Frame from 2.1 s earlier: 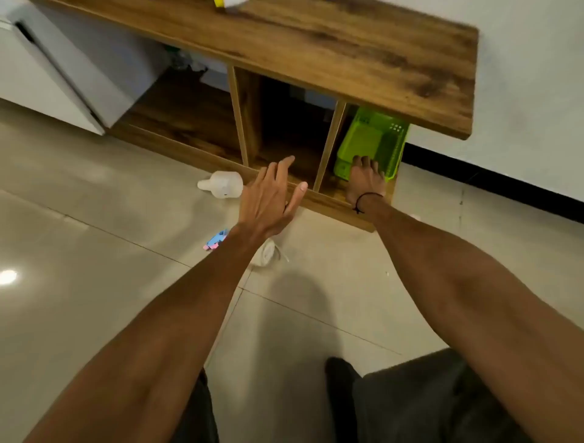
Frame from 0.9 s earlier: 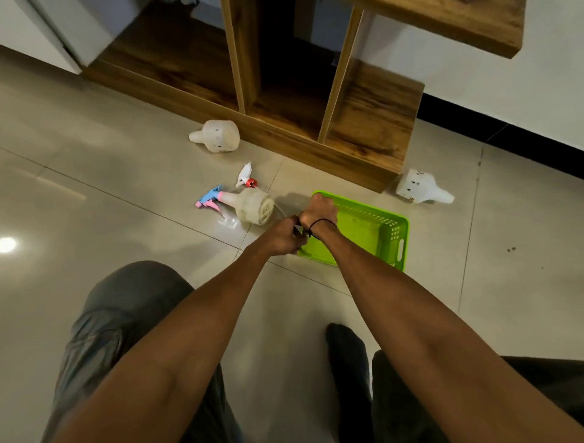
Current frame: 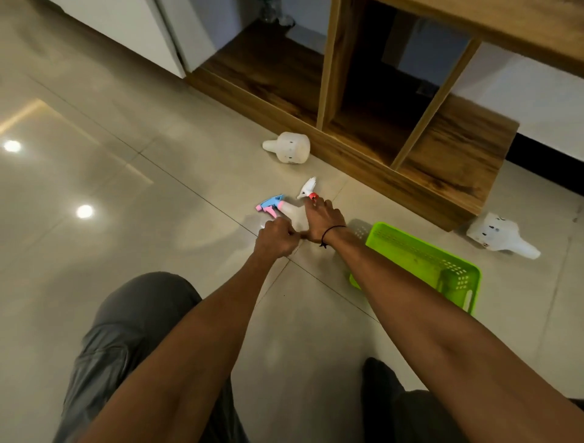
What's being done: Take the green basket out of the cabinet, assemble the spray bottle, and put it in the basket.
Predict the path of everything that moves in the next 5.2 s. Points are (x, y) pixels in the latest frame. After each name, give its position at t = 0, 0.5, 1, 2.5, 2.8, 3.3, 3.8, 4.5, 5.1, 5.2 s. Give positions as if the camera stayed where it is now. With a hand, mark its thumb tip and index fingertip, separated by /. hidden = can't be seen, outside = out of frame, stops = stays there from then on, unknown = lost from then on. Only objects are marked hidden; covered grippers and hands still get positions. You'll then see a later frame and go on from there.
spray bottle with blue and pink head: (294, 214) (306, 202) (327, 193) (337, 207) (342, 207) (359, 212) (400, 238) (392, 244) (387, 249) (387, 249)
left hand: (295, 237)/(291, 236) (282, 173)/(295, 193) (296, 157)/(307, 163) (296, 166)/(299, 173) (299, 166)/(308, 171) (335, 157)/(340, 163) (406, 239)/(404, 217) (368, 243)/(389, 221) (343, 235)/(326, 236) (339, 235)/(333, 238)
right hand: (298, 236)/(308, 200) (316, 233)/(319, 185) (337, 220)/(358, 175) (353, 207)/(371, 193) (365, 197)/(355, 208) (354, 240)/(369, 203) (386, 268)/(406, 228) (419, 252)/(413, 226) (421, 231)/(414, 214) (417, 223)/(406, 215)

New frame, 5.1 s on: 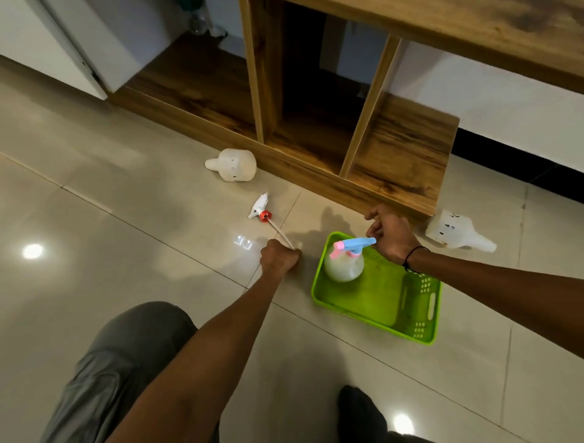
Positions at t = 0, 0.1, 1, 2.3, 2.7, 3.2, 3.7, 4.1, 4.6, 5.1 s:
white spray head with red collar: (263, 212) (261, 211) (186, 220) (131, 223) (141, 206) (165, 179) (184, 178) (207, 181) (243, 221) (232, 217)
white plastic bottle: (234, 165) (234, 165) (222, 168) (241, 227) (242, 228) (243, 243) (243, 244) (242, 244) (246, 242) (249, 242)
left hand: (300, 253)/(283, 255) (296, 253)/(291, 257) (232, 240)/(232, 244) (192, 217)/(188, 221) (206, 219)/(203, 222) (232, 226)/(228, 221) (241, 224)/(239, 224) (239, 230)/(226, 216) (246, 234)/(238, 216) (254, 238)/(238, 220)
right hand: (378, 240)/(369, 222) (372, 233)/(360, 225) (233, 186)/(222, 159) (247, 250)/(236, 213) (244, 254)/(236, 214) (255, 251)/(239, 220) (181, 182)/(175, 162) (199, 197)/(198, 174) (246, 221)/(231, 220) (233, 232)/(242, 215)

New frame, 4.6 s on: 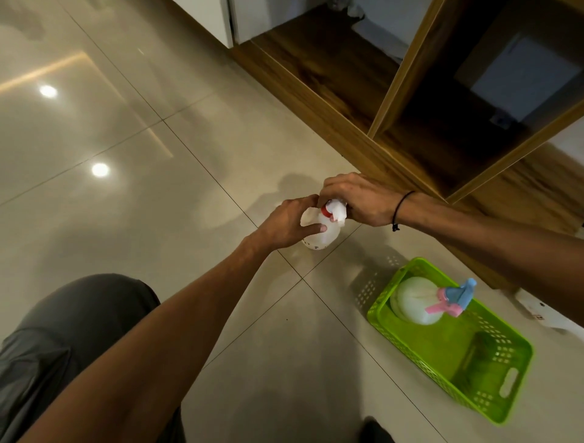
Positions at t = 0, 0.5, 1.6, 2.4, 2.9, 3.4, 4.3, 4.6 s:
white spray head with red collar: (334, 212) (324, 204) (377, 175) (401, 182) (456, 192) outside (516, 320) (491, 319)
white plastic bottle: (319, 233) (322, 234) (314, 194) (322, 194) (379, 203) (508, 272) (477, 332) (458, 327)
left hand: (328, 225)/(323, 204) (334, 233)/(321, 208) (287, 173)/(312, 203) (326, 221)/(310, 190) (377, 229)/(373, 186) (458, 257)/(460, 243) (443, 255)/(449, 256) (439, 254)/(442, 254)
right hand: (336, 212)/(321, 207) (319, 219)/(333, 205) (353, 188)/(359, 184) (368, 187)/(376, 193) (425, 202)/(435, 196) (567, 266)/outside (492, 327)/(527, 328) (470, 334)/(497, 323)

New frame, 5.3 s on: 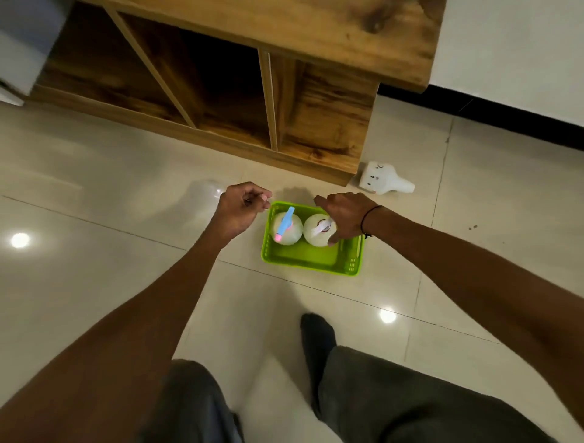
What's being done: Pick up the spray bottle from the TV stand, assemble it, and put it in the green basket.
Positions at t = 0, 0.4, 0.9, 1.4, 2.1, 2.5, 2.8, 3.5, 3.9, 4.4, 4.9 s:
yellow and white spray head: hidden outside outside outside outside outside outside (369, 120) (370, 189) (352, 192) (353, 192)
left hand: (260, 199)/(266, 198) (255, 142)/(269, 142) outside outside outside outside outside (374, 118)/(359, 119) (382, 180)/(367, 183) (362, 188)/(351, 188) (363, 188)/(351, 187)
right hand: (328, 248)/(320, 203) (324, 205)/(334, 156) (184, 36)/(223, 27) outside outside outside outside (390, 121)/(380, 80) (401, 174)/(402, 161) (404, 182)/(410, 172) (401, 193)/(400, 189)

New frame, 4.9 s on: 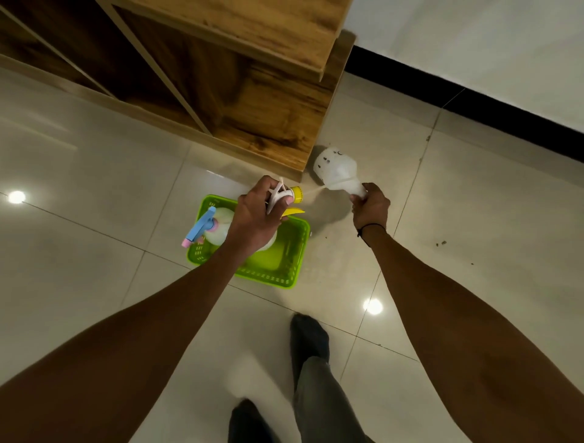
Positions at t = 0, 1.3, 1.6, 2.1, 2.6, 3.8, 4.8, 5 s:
yellow and white spray head: (284, 195) (291, 177) (267, 178) (215, 150) (207, 118) (195, 193) (250, 249) (290, 202)
white plastic bottle: (338, 171) (312, 226) (294, 236) (221, 216) (220, 195) (168, 236) (132, 301) (145, 248)
left hand: (290, 193)/(281, 190) (311, 191)/(286, 181) (291, 191)/(261, 147) (244, 255)/(187, 141) (252, 243)/(203, 158) (158, 301)/(182, 206) (40, 370)/(166, 262) (15, 277)/(158, 245)
right hand: (357, 198)/(358, 193) (310, 204)/(327, 205) (287, 207)/(303, 209) (222, 179)/(242, 169) (206, 158)/(233, 148) (170, 243)/(169, 199) (197, 283)/(173, 236) (238, 249)/(230, 195)

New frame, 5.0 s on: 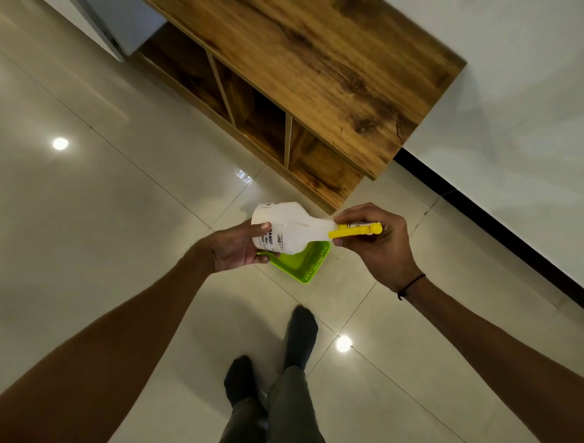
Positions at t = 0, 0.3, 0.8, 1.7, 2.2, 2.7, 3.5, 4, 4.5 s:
yellow and white spray head: (358, 229) (362, 217) (358, 219) (352, 223) (360, 232) (370, 227) (367, 232) (366, 235) (366, 243)
white plastic bottle: (286, 228) (288, 225) (286, 227) (285, 226) (294, 230) (298, 230) (297, 232) (298, 239) (299, 244)
left hand: (272, 226)/(283, 229) (273, 223)/(287, 226) (278, 249)/(283, 217) (272, 200)/(285, 203) (291, 262)/(288, 211) (286, 226)/(291, 216) (282, 226)/(288, 219) (279, 227)/(289, 217) (289, 252)/(290, 225)
right hand: (336, 239)/(339, 221) (336, 227)/(342, 210) (332, 225)/(337, 211) (326, 234)/(334, 226) (332, 237)/(337, 231) (341, 233)/(343, 225) (339, 237)/(341, 230) (341, 242)/(342, 235) (340, 247)/(340, 242)

